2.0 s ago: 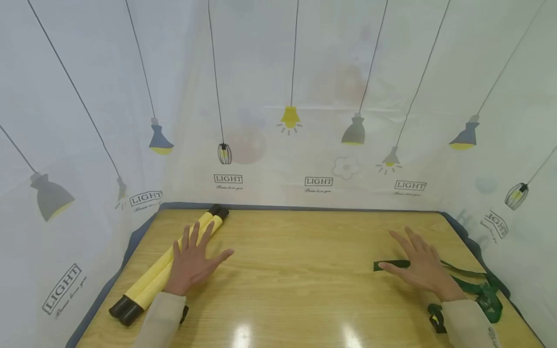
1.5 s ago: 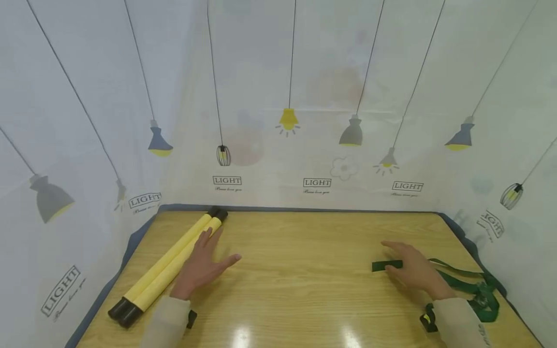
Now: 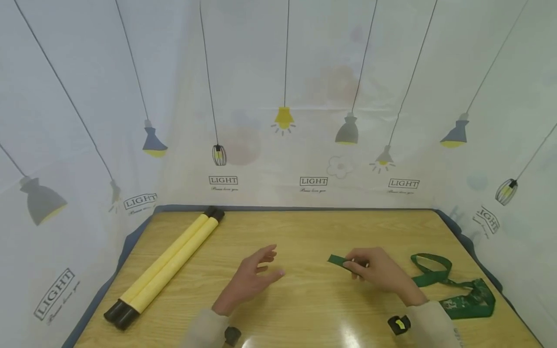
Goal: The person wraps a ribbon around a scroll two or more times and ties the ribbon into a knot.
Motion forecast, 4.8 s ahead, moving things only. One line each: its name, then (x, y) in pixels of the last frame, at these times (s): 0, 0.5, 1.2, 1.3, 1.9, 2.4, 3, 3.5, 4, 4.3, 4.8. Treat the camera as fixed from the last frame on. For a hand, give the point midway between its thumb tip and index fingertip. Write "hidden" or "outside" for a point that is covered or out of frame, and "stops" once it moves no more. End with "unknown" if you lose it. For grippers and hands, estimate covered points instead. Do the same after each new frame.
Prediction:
green ribbon: (440, 277) (430, 279) (421, 284) (420, 285) (421, 289) (348, 281) (362, 273) (358, 271) (355, 272) (354, 272) (350, 272)
left hand: (281, 253) (302, 265) (304, 285) (302, 283) (284, 269) (267, 264) (241, 259) (217, 261) (207, 267) (207, 268) (203, 257)
right hand: (342, 261) (320, 275) (313, 288) (315, 290) (333, 288) (348, 283) (368, 275) (383, 274) (392, 273) stops

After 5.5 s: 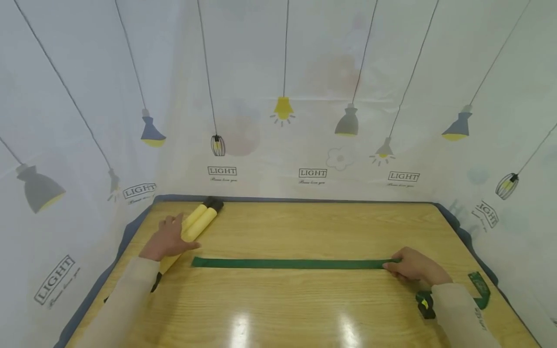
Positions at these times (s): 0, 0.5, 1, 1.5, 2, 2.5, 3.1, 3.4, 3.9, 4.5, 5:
yellow scroll with black ends: (171, 254) (172, 254) (179, 247) (204, 257) (247, 264) (283, 268) (297, 269) stops
left hand: (197, 226) (193, 241) (195, 237) (220, 237) (257, 247) (292, 251) (303, 253) (303, 250) (289, 245) (262, 251) (243, 260)

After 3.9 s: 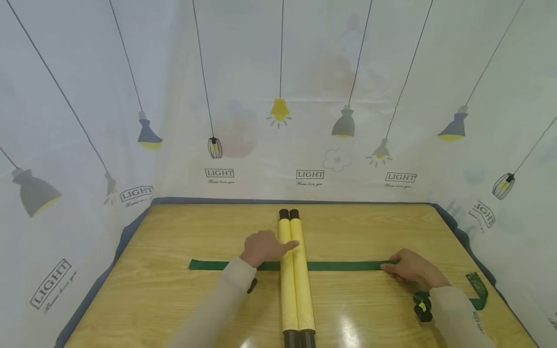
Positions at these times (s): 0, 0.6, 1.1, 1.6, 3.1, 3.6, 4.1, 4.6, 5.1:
green ribbon: (339, 266) (340, 266) (339, 265) (336, 266) (312, 263) stops
left hand: (286, 246) (259, 252) (240, 262) (239, 262) (155, 248) (149, 253) (192, 246) (242, 259) (241, 261)
right hand: (382, 267) (382, 267) (382, 267) (382, 266) (433, 247) (437, 245) (411, 238) (384, 255) (381, 259)

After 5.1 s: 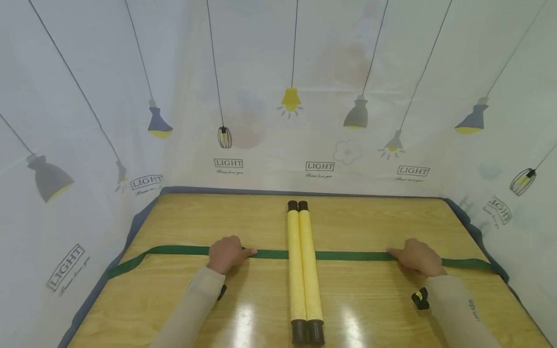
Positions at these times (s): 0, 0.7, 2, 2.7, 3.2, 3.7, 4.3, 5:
green ribbon: (319, 255) (319, 256) (320, 251) (319, 251) (311, 234) (304, 222) (306, 239) (304, 235)
left hand: (249, 252) (246, 236) (269, 210) (285, 205) (292, 207) (302, 218) (299, 221) (295, 217)
right hand: (391, 254) (383, 237) (340, 210) (319, 212) (307, 215) (302, 209) (301, 223) (325, 215)

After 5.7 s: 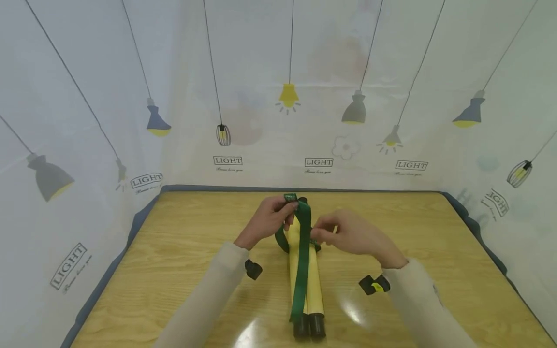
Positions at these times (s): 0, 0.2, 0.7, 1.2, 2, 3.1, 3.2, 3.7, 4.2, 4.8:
green ribbon: (305, 233) (305, 232) (306, 231) (305, 232) (311, 221) (302, 234) (302, 236) (302, 242) stops
left hand: (295, 209) (297, 209) (298, 213) (302, 209) (288, 207) (226, 212) (222, 215) (215, 231) (213, 236) (187, 226)
right hand: (311, 233) (313, 214) (306, 221) (307, 214) (331, 211) (371, 223) (374, 225) (383, 231) (388, 239) (428, 235)

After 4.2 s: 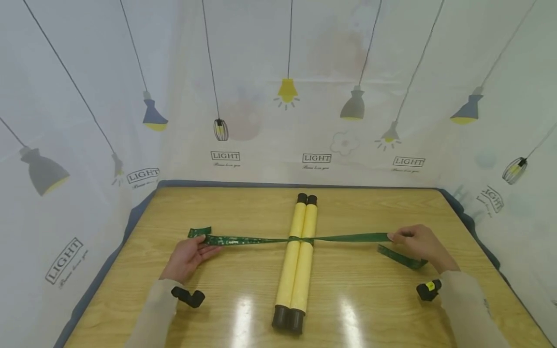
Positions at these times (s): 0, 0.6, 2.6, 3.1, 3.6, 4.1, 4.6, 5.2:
left hand: (210, 232) (184, 221) (267, 247) (269, 240) (283, 232) (288, 229) (290, 227) (294, 227)
right hand: (384, 235) (424, 231) unknown

